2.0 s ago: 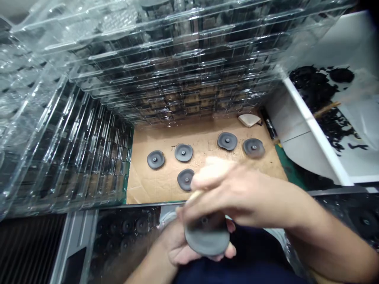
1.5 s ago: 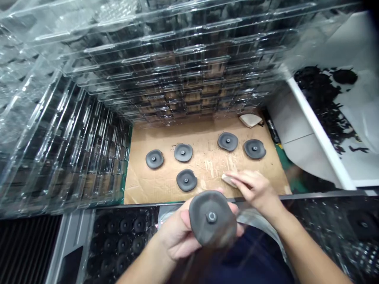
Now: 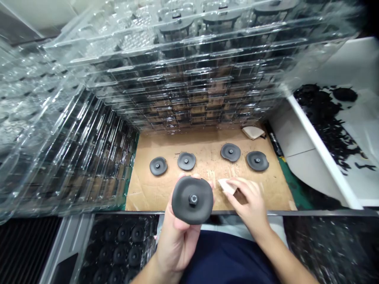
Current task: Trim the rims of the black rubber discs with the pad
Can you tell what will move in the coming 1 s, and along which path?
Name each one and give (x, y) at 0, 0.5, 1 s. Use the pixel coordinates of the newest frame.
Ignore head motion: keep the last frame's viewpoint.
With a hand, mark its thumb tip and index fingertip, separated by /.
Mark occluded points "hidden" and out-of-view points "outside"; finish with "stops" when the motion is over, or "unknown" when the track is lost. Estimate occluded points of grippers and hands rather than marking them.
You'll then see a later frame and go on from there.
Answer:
white triangular pad: (227, 186) (216, 224) (214, 219)
left hand: (191, 215)/(183, 177) (203, 218)/(188, 180) (197, 211)/(193, 176)
right hand: (228, 191)/(229, 183) (225, 222)/(214, 211) (221, 216)/(211, 205)

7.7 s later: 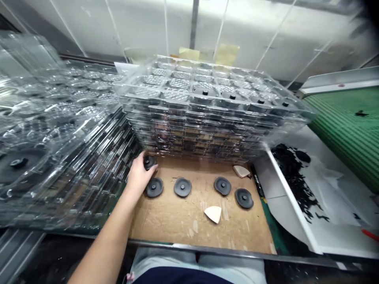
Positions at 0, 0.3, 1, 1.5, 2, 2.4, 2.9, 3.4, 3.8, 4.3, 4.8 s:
black rubber disc: hidden hidden (209, 241) (187, 214) (186, 217) (185, 220) (192, 226) (185, 229) (194, 228) (191, 222) (189, 228)
white triangular pad: (214, 214) (214, 214) (214, 214) (212, 214) (205, 213) (199, 241) (205, 208) (215, 253) (223, 251) (219, 236) (196, 242)
left hand: (156, 164)/(145, 151) (172, 186)/(168, 167) (208, 269)/(212, 226) (177, 213)/(179, 198) (186, 225)/(175, 203) (188, 229)/(176, 202) (186, 233)/(181, 207) (176, 235)/(180, 209) (192, 234)/(185, 206) (182, 220)/(190, 209) (197, 232)/(195, 212)

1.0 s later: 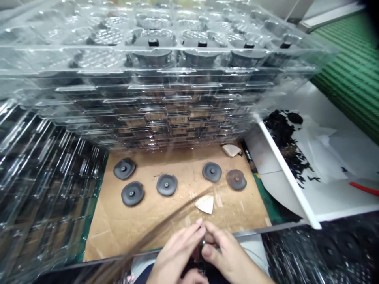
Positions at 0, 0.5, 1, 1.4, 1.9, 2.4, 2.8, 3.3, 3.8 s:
black rubber disc: (200, 251) (170, 228) (161, 247) (157, 257) (168, 262) (154, 280) (169, 269) (170, 247) (169, 256)
white triangular pad: (205, 204) (205, 206) (189, 228) (181, 274) (187, 225) (206, 275) (218, 252) (212, 237) (177, 279)
left hand: (203, 276)/(202, 232) (152, 237)/(160, 206) (158, 265)/(146, 226) (159, 275)/(145, 230) (158, 281)/(153, 236) outside/(148, 242) outside/(157, 234) (155, 254)/(169, 225) (177, 263)/(177, 227)
right hand: (203, 254)/(189, 239) (206, 212)/(202, 200) (184, 269)/(169, 261) (188, 268)/(173, 259) (195, 262)/(180, 258) (208, 276)/(196, 271) (219, 236)/(207, 241) (214, 238)/(206, 223) (169, 281)/outside

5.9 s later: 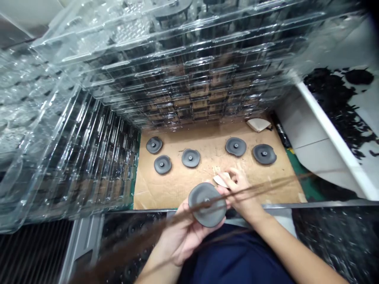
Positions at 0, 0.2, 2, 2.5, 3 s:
black rubber disc: (207, 204) (203, 197) (214, 218) (209, 218) (205, 218)
white triangular pad: (222, 180) (228, 178) (232, 186) (214, 199) (181, 207)
left hand: (196, 205)/(208, 179) (189, 198)/(198, 175) (215, 223)/(218, 194) unknown
right hand: (221, 185)/(216, 174) (226, 182)/(219, 174) (241, 194)/(222, 186) (219, 200)/(194, 203) (215, 209)/(187, 214)

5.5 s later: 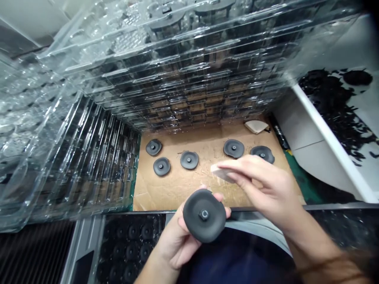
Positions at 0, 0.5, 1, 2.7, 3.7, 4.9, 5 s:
black rubber disc: (204, 215) (214, 209) (219, 223) (206, 222) (199, 209) (191, 198) (191, 198)
white triangular pad: (223, 172) (246, 193) (216, 209) (201, 222) (226, 245) (221, 185) (223, 185)
left hand: (204, 218)/(206, 191) (216, 212)/(218, 189) (214, 210)/(224, 198) (212, 217)/(216, 197) (197, 220)/(194, 184) (177, 210)/(178, 177) (173, 211)/(178, 177)
right hand: (230, 171)/(216, 168) (245, 196)/(229, 183) (231, 212)/(210, 220) (217, 218)/(195, 224) (229, 233)/(213, 235) (225, 184)/(219, 178) (223, 187)/(221, 178)

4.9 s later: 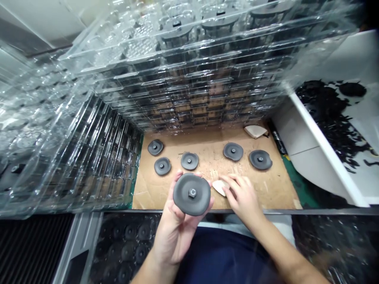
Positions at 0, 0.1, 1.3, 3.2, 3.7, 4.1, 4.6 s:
black rubber disc: (192, 194) (192, 194) (193, 194) (205, 213) (211, 216) (204, 209) (195, 199)
white triangular pad: (220, 187) (222, 187) (225, 209) (218, 194) (213, 197) (206, 186) (216, 193)
left hand: (179, 204)/(180, 175) (175, 205)/(180, 175) (181, 202)/(186, 173) (190, 221)/(206, 193) (204, 220)/(217, 190) unknown
right hand: (224, 186)/(219, 179) (222, 189)/(221, 180) (229, 193)/(221, 195) (224, 189)/(216, 187) (214, 202)/(195, 206) (209, 198)/(192, 198) (220, 191)/(213, 189)

